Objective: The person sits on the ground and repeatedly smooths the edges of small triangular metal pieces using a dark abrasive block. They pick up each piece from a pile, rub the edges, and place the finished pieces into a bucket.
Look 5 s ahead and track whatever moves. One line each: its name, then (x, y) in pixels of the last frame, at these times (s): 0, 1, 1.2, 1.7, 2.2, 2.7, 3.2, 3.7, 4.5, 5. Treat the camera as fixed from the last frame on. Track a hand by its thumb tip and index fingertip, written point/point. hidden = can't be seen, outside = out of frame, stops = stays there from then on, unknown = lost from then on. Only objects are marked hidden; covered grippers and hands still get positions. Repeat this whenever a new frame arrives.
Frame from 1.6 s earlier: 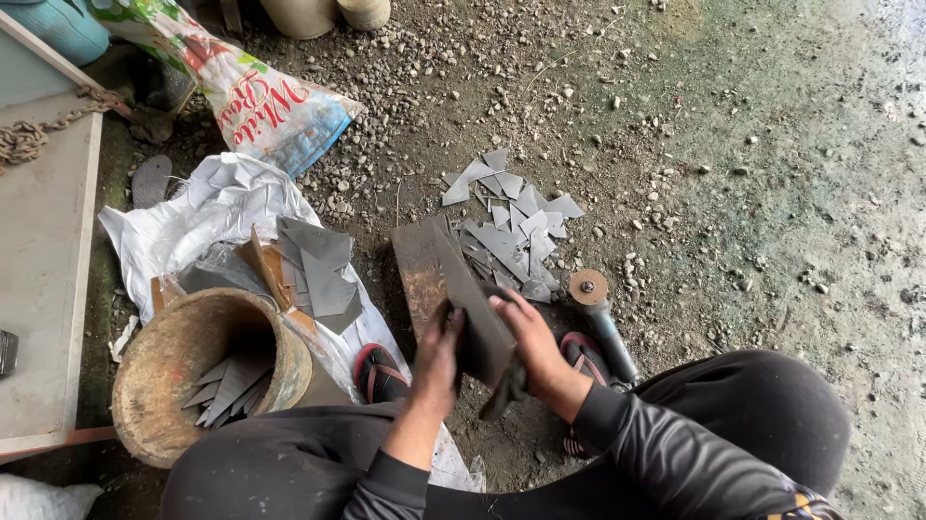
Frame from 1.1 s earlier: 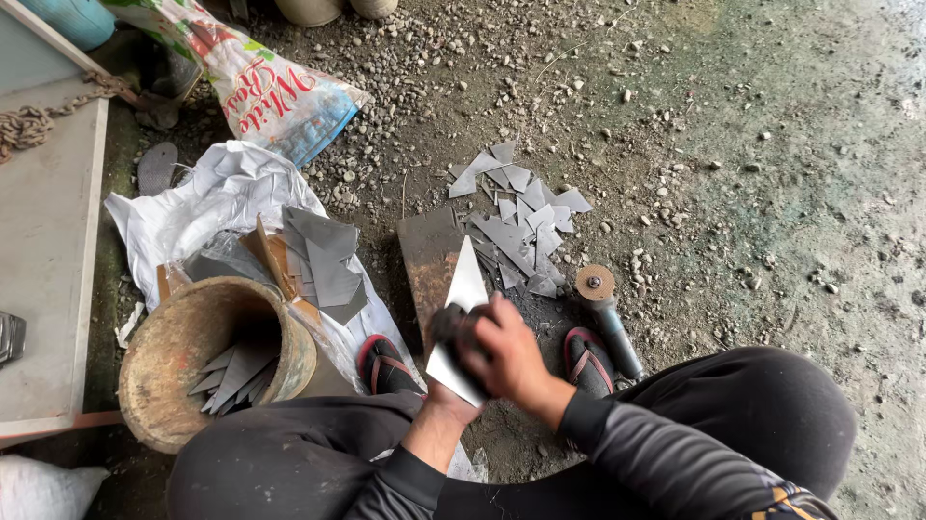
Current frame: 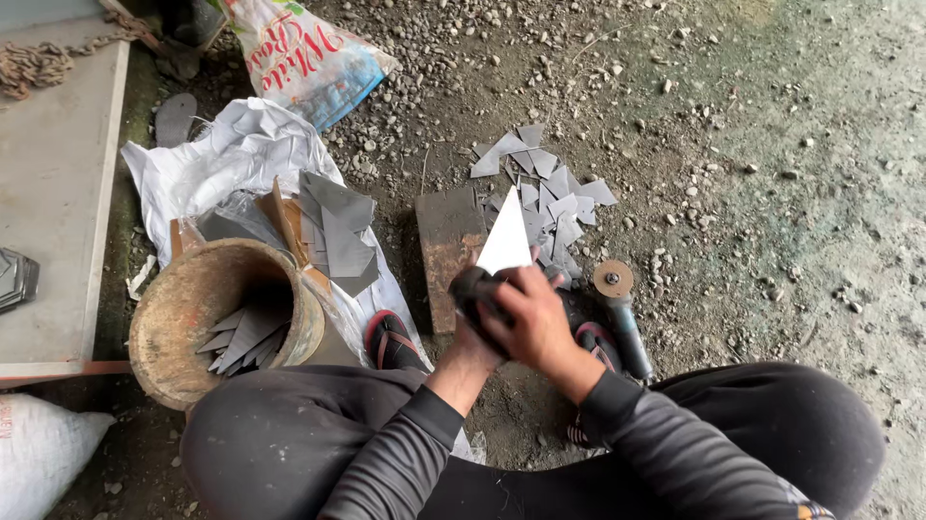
dark abrasive cloth pad: (477, 296) (527, 243) (588, 207) (531, 204) (581, 221) (593, 233) (590, 253) (571, 246) (560, 232) (489, 242)
pointed sheet metal piece: (503, 260) (493, 326) (496, 325) (484, 312) (350, 273) (212, 291) (237, 318) (261, 344) hidden hidden
pointed sheet metal piece: (344, 250) (344, 250) (344, 250) (344, 250) (344, 250) (344, 250) (344, 250) (338, 230) (403, 207) (491, 300)
left hand: (468, 264)/(518, 253) (478, 285)/(533, 282) (473, 298)/(539, 294) (453, 290)/(509, 272) (325, 277)/(327, 269) (180, 291)/(185, 290) (331, 268)/(315, 273) (360, 255)/(318, 259) (388, 213)/(393, 209) (469, 308)/(479, 289)
right hand: (486, 306)/(493, 289) (528, 255)/(534, 241) (590, 193)/(608, 195) (528, 212)/(545, 208) (595, 173)/(574, 185) (600, 191)/(585, 188) (592, 212)/(578, 209) (582, 223)/(572, 230) (578, 204)/(572, 195) (508, 281)/(490, 243)

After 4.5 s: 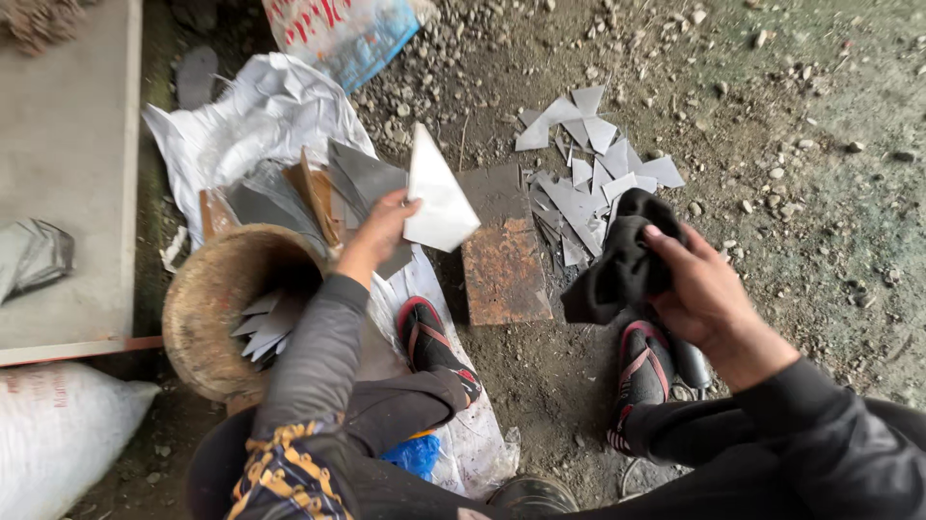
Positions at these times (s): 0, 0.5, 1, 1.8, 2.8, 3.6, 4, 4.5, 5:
dark abrasive cloth pad: (625, 257) (542, 274) (539, 294) (563, 295) (627, 244) (559, 324) (541, 337) (656, 253) (609, 304)
pointed sheet metal piece: (437, 202) (542, 355) (542, 327) (528, 300) (571, 339) (588, 308) (591, 302) (604, 343) (615, 339)
left hand: (419, 200)/(425, 193) (507, 333)/(520, 311) (512, 320)/(519, 290) (496, 298)/(500, 263) (525, 327)/(537, 293) (544, 365)/(556, 296) (528, 356)/(543, 312) (529, 339)/(540, 291) (558, 344)/(573, 341)
right hand: (655, 228)/(645, 210) (558, 319)/(543, 278) (545, 333)/(545, 302) (564, 328)/(570, 300) (617, 282)/(629, 250) (559, 350)/(563, 306) (545, 372)/(541, 336) (673, 239)/(666, 220) (624, 282)/(588, 281)

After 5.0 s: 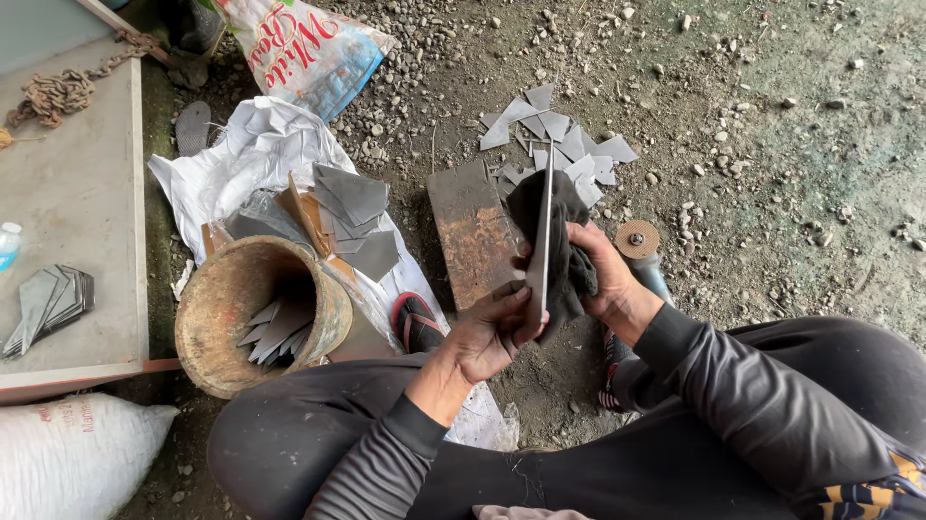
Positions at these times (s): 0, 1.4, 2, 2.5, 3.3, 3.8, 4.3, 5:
dark abrasive cloth pad: (557, 246) (511, 240) (493, 267) (485, 302) (608, 170) (644, 196) (632, 213) (614, 219)
pointed sheet metal piece: (541, 253) (527, 260) (498, 222) (502, 238) (525, 260) (196, 295) (254, 339) (308, 328)
left hand: (519, 288)/(534, 285) (511, 302)/(522, 291) (480, 281)/(490, 265) (462, 262)/(477, 261) (478, 274)/(486, 289) (163, 334)/(158, 336) (282, 338)/(304, 343) (297, 332)/(273, 314)
right hand: (564, 223)/(537, 231) (520, 267)/(513, 238) (511, 305)/(508, 276) (509, 343)/(502, 317) (613, 169)/(626, 150) (654, 180)/(669, 176) (639, 195)/(655, 189) (611, 204)/(624, 195)

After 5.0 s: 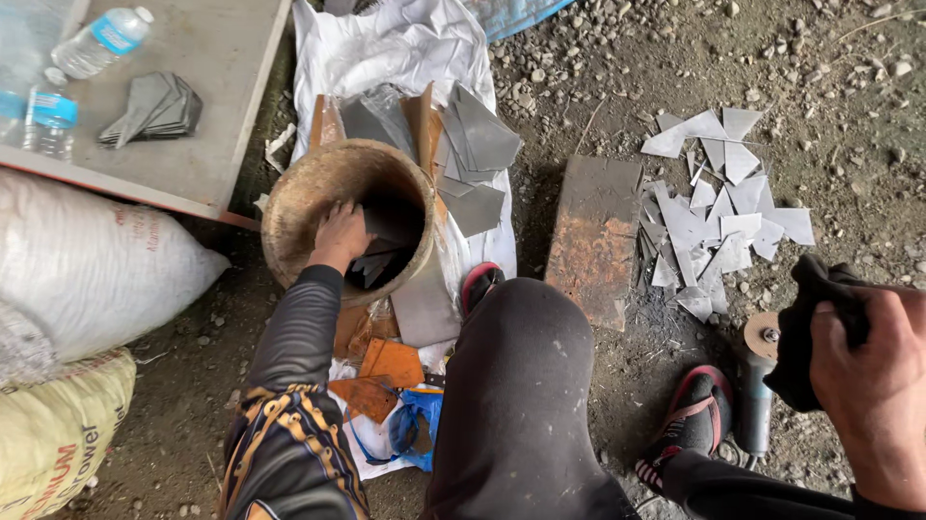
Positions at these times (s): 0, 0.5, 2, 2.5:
dark abrasive cloth pad: (813, 325) (781, 317) (744, 278) (742, 283)
pointed sheet metal piece: (379, 231) (384, 245) (378, 259) (378, 259)
left hand: (373, 234)/(356, 205) (361, 252)/(353, 248) (469, 244)/(453, 255) (485, 182)/(462, 182)
right hand: (826, 309)/(845, 306) (790, 306)/(812, 304) (754, 270)/(770, 248) (752, 272)/(768, 253)

